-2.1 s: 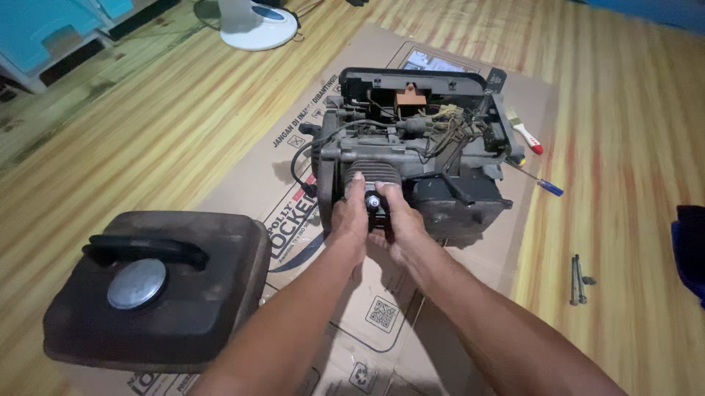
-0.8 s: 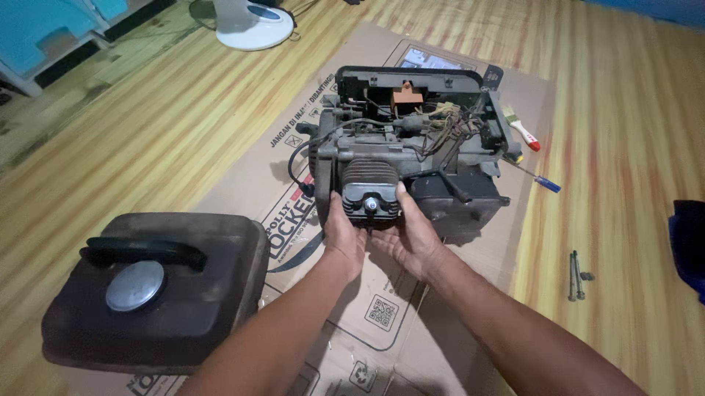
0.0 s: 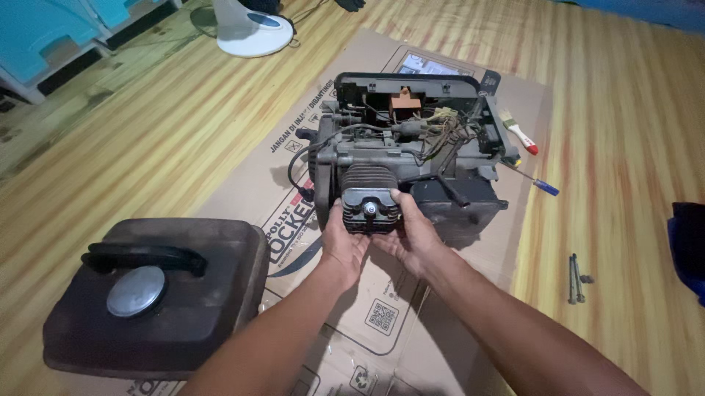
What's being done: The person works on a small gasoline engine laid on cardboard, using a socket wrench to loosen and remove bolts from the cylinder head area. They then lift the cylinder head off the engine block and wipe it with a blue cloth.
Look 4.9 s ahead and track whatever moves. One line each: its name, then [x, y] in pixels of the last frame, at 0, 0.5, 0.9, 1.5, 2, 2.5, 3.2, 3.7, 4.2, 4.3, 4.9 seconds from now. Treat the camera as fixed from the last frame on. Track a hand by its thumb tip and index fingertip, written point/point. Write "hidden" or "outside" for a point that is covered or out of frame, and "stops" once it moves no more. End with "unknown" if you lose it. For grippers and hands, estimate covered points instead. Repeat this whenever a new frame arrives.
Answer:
finned metal cylinder head with spark plug: [370, 210] [371, 210] [370, 210] [369, 211] [369, 215] [368, 219] [376, 229] stops
left hand: [336, 200]/[355, 201] [337, 202]/[355, 203] [336, 202]/[354, 203] [336, 203]/[352, 203] [337, 204]/[355, 203] [336, 209]/[355, 209] [340, 221]/[362, 221] [337, 215]/[362, 220] [330, 216]/[365, 218] [333, 215]/[366, 215] [339, 209]/[363, 210]
right hand: [395, 192]/[378, 205] [395, 193]/[379, 205] [395, 193]/[380, 203] [394, 196]/[379, 205] [394, 197]/[379, 212] [394, 203]/[378, 215] [403, 211]/[384, 229] [409, 217]/[392, 224] [380, 264]/[406, 205] [376, 269]/[403, 202] [376, 273]/[414, 196]

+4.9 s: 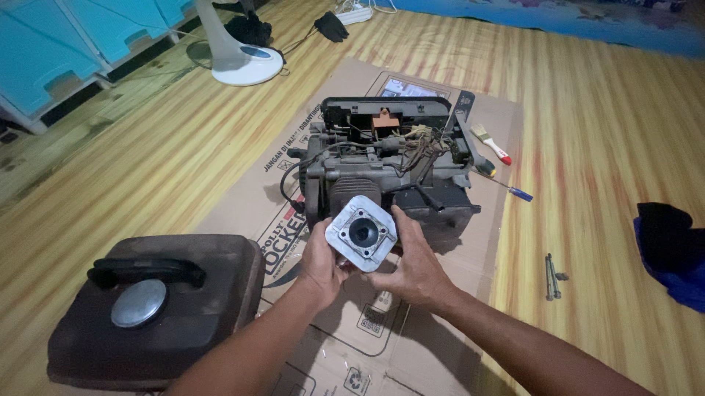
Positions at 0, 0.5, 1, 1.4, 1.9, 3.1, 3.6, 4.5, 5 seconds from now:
finned metal cylinder head with spark plug: [362, 233] [362, 238] [363, 252] [367, 257] [375, 228] [359, 242] [360, 242] [366, 230] [369, 226]
left hand: [330, 219]/[352, 220] [327, 222]/[348, 225] [333, 219]/[356, 234] [346, 213]/[358, 243] [348, 218]/[372, 227] [336, 197]/[367, 217] [339, 196]/[370, 222] [341, 192]/[371, 205] [340, 195]/[366, 198]
right hand: [365, 277]/[398, 205] [362, 288]/[395, 209] [366, 301]/[375, 206] [370, 296]/[375, 223] [355, 262]/[389, 224] [384, 227]/[390, 227] [382, 228]/[385, 217] [382, 214]/[387, 199] [386, 219]/[392, 193]

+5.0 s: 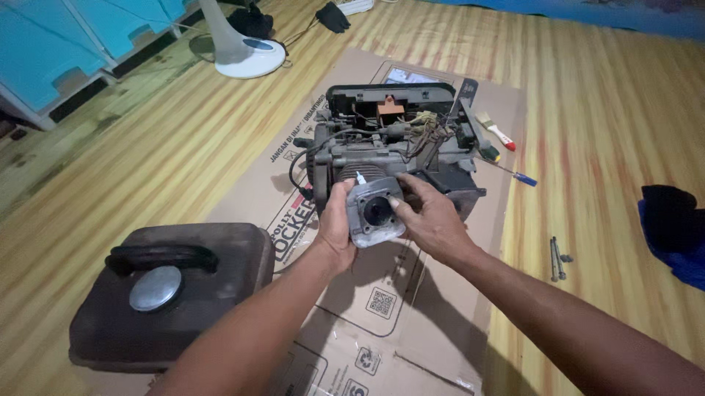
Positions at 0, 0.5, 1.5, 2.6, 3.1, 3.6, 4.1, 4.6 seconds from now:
finned metal cylinder head with spark plug: [376, 212] [382, 212] [488, 193] [619, 244] [597, 220] [578, 199] [373, 217] [352, 245]
blue and black cloth: [675, 234] [675, 234] [675, 234] [673, 237] [672, 227] [660, 272] [475, 322] [464, 333]
left hand: [347, 182]/[373, 185] [356, 176]/[381, 184] [478, 145]/[483, 174] [621, 204]/[621, 230] [589, 176]/[600, 202] [572, 133]/[581, 176] [347, 173]/[373, 193] [321, 210]/[351, 216]
right hand: [393, 204]/[398, 179] [398, 206]/[408, 179] [506, 182]/[519, 173] [695, 245]/outside outside [702, 181]/outside [399, 234]/[394, 214] [382, 250]/[380, 232]

